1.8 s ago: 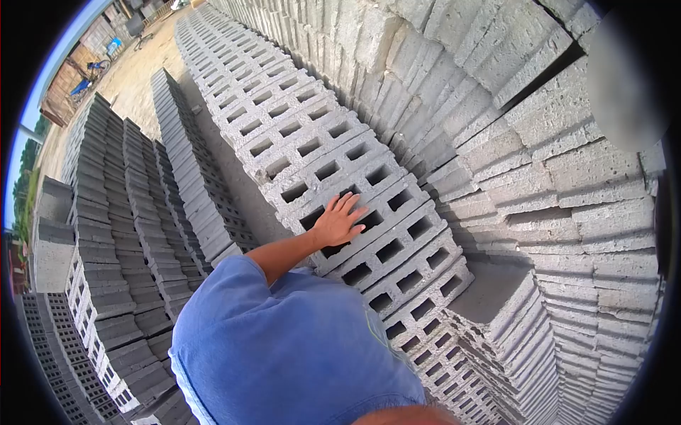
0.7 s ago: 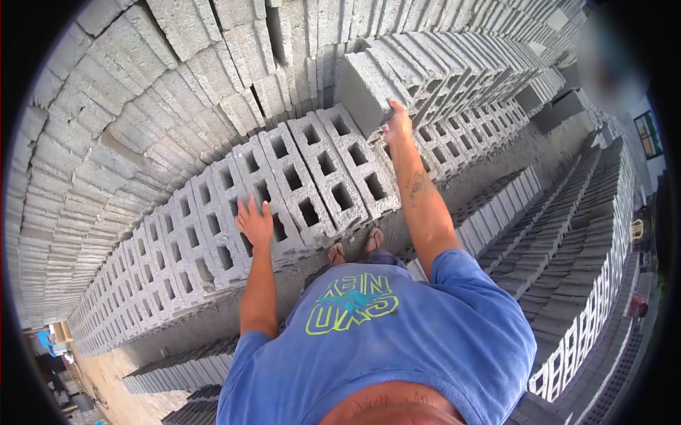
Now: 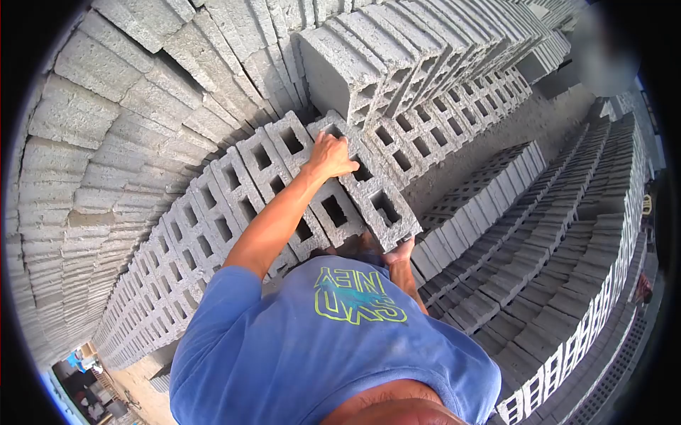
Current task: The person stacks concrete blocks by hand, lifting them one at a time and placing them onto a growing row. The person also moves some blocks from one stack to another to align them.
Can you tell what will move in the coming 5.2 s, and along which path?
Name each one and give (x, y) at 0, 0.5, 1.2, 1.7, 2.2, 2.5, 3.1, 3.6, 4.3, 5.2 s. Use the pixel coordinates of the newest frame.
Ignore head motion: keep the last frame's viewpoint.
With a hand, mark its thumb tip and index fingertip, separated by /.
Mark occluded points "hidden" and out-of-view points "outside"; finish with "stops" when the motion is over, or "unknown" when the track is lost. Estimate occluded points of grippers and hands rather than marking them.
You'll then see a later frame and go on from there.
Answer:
gray hollow concrete block: (362, 175) (336, 166) (343, 157) (348, 163) (346, 157) stops
gray hollow concrete block: (338, 76) (338, 76) (338, 76) (338, 76) (338, 76) (338, 76) (333, 65) (385, 126) (387, 151) (359, 150)
left hand: (352, 164)/(339, 150) (334, 146)/(324, 141) (275, 183)/(266, 164) (273, 181)/(264, 164) (273, 182)/(265, 165) (278, 179)/(263, 164) (287, 177)/(267, 170) (358, 91)/(348, 85) (398, 152)/(380, 142) (384, 159)/(372, 153)
right hand: (409, 223)/(393, 210) (384, 215)/(369, 208) (379, 209)/(362, 204) (372, 211)/(356, 204) (367, 210)/(353, 204) (409, 184)/(412, 177) (320, 60)/(316, 38) (394, 152)/(402, 122) (407, 217)/(428, 191) (414, 202)/(392, 207)

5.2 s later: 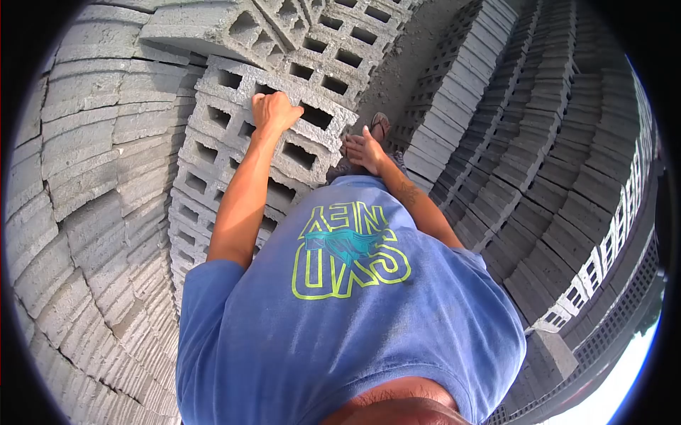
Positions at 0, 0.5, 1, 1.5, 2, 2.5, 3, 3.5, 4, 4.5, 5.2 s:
gray hollow concrete block: (282, 103) (279, 97) (269, 97) (265, 92) (263, 92) (263, 92) (265, 90) (267, 87) (265, 89) stops
gray hollow concrete block: (215, 197) (215, 197) (215, 197) (215, 197) (215, 197) (215, 197) (215, 197) (215, 197) (215, 197) (221, 218) (226, 202)
left hand: (299, 109)/(284, 110) (298, 108)/(285, 108) (297, 108)/(285, 106) (295, 106)/(281, 103) (238, 190)/(231, 191) (248, 228)/(244, 228) (215, 205)/(210, 203) (251, 244)/(235, 247) (260, 234)/(245, 224) (285, 240)/(272, 231) (286, 231)/(281, 223)
right hand: (366, 125)/(350, 138) (366, 131)/(369, 100) (349, 124)/(317, 87) (342, 117)/(314, 80) (346, 123)/(306, 85) (324, 103)/(326, 87) (319, 105)/(334, 84) (317, 81)/(320, 92) (316, 82)/(319, 92) (320, 79)/(319, 90) (317, 81)/(315, 94)

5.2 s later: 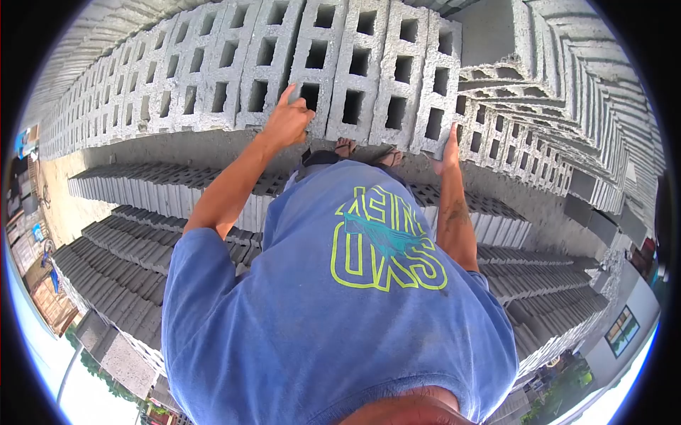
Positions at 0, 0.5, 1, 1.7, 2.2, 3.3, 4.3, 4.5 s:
gray hollow concrete block: (498, 37) (498, 37) (501, 42) (468, 120) (453, 96) (468, 102) stops
gray hollow concrete block: (529, 45) (529, 45) (529, 45) (529, 45) (529, 45) (529, 45) (527, 63) (519, 54)
left hand: (298, 130)/(305, 121) (305, 128)/(310, 114) (432, 95)/(438, 74) (474, 105)/(470, 89) (469, 77)/(466, 70) (462, 79)/(468, 64) (480, 87)/(490, 71) (480, 85)/(491, 70)
right hand: (455, 125)/(435, 120) (514, 108)/(501, 96) (524, 69)/(506, 61) (459, 182)/(455, 164) (440, 158)/(434, 143) (458, 191)/(450, 186) (553, 54)/(570, 50) (534, 45)/(549, 36)

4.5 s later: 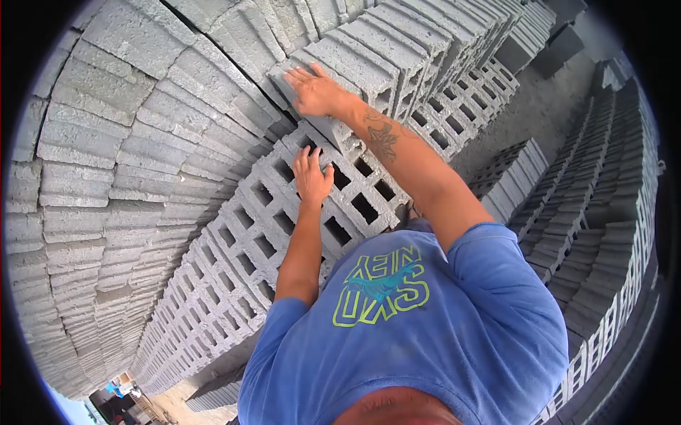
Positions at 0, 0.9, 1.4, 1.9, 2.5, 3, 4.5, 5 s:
gray hollow concrete block: (317, 101) (380, 163) (389, 182) (353, 144) (363, 151) stops
gray hollow concrete block: (360, 72) (360, 72) (360, 72) (360, 72) (360, 72) (360, 72) (404, 138) (400, 144)
left hand: (329, 165)/(318, 148) (354, 137)/(341, 124) (377, 168)/(367, 166) (344, 134)/(332, 129) (350, 143)/(343, 138) (355, 164)/(341, 148) (390, 129)/(377, 122) (384, 134)/(376, 132)
right hand: (292, 101)/(288, 73) (401, 226)/(420, 192) (436, 236)/(436, 233) (390, 211)/(401, 196) (401, 189)/(409, 174) (360, 106)/(364, 87) (479, 151)/(480, 135) (468, 170)/(460, 157)

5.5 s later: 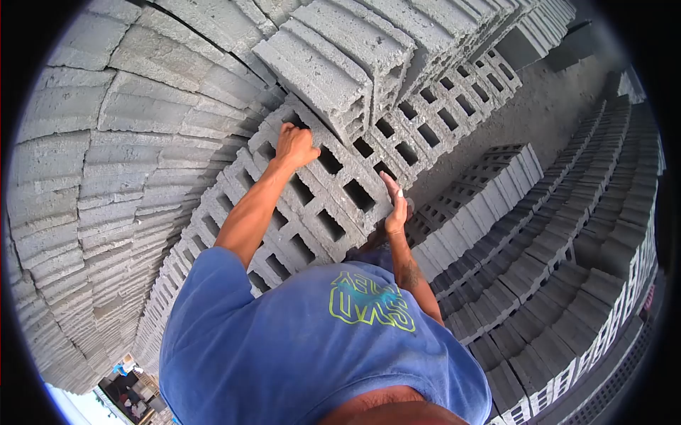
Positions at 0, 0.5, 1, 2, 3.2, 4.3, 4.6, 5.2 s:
gray hollow concrete block: (314, 80) (314, 80) (317, 101) (395, 175) (360, 134) (368, 138) stops
gray hollow concrete block: (356, 48) (356, 48) (356, 48) (356, 48) (356, 48) (350, 52) (413, 80) (421, 138)
left hand: (316, 149)/(305, 145) (293, 204)/(274, 188) (288, 205)/(269, 194) (375, 166)/(368, 162) (348, 123)/(337, 107) (305, 4)/(284, 10) (381, 40)/(374, 38) (411, 119)/(392, 100)
right hand: (401, 190)/(384, 176) (252, 105)/(253, 65) (256, 69)/(271, 50) (467, 219)/(471, 208) (425, 162)/(429, 148) (338, 59)/(323, 26) (432, 134)/(431, 101) (482, 191)/(465, 179)

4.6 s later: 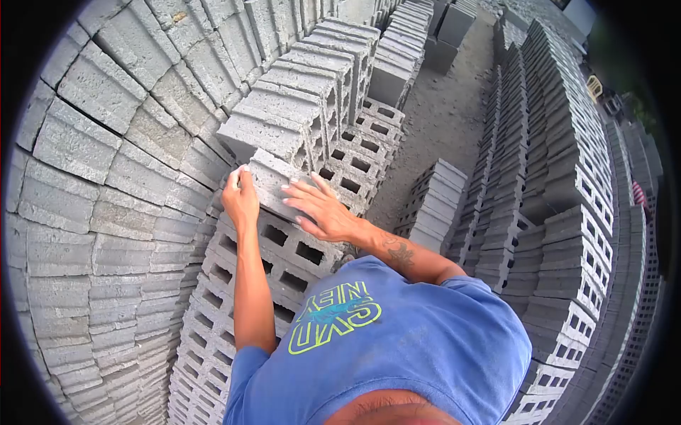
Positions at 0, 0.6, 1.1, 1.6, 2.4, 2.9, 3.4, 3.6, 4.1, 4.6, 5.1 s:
gray hollow concrete block: (279, 186) (324, 215) (311, 223) (297, 215) (292, 207) stops
gray hollow concrete block: (264, 138) (264, 138) (264, 138) (264, 138) (266, 156) (334, 174) (341, 188) (323, 182) (306, 176) stops
left hand: (245, 170)/(244, 168) (302, 208)/(286, 200) (295, 209)/(282, 205) (282, 202)/(269, 197) (290, 253)/(272, 244) (292, 169)/(274, 161) (322, 188)/(316, 190) (305, 179)/(296, 180) (259, 219)/(244, 213) (258, 222)/(249, 220) (259, 220)/(251, 219)
right hand: (302, 220)/(287, 200) (395, 230)/(377, 228) (360, 234)/(344, 233) (357, 222)/(349, 227) (285, 142)/(284, 144) (405, 176)/(375, 186) (401, 215)/(382, 220) (386, 213)/(367, 217) (360, 203)/(347, 210) (389, 208)/(392, 209) (345, 121)/(338, 133)

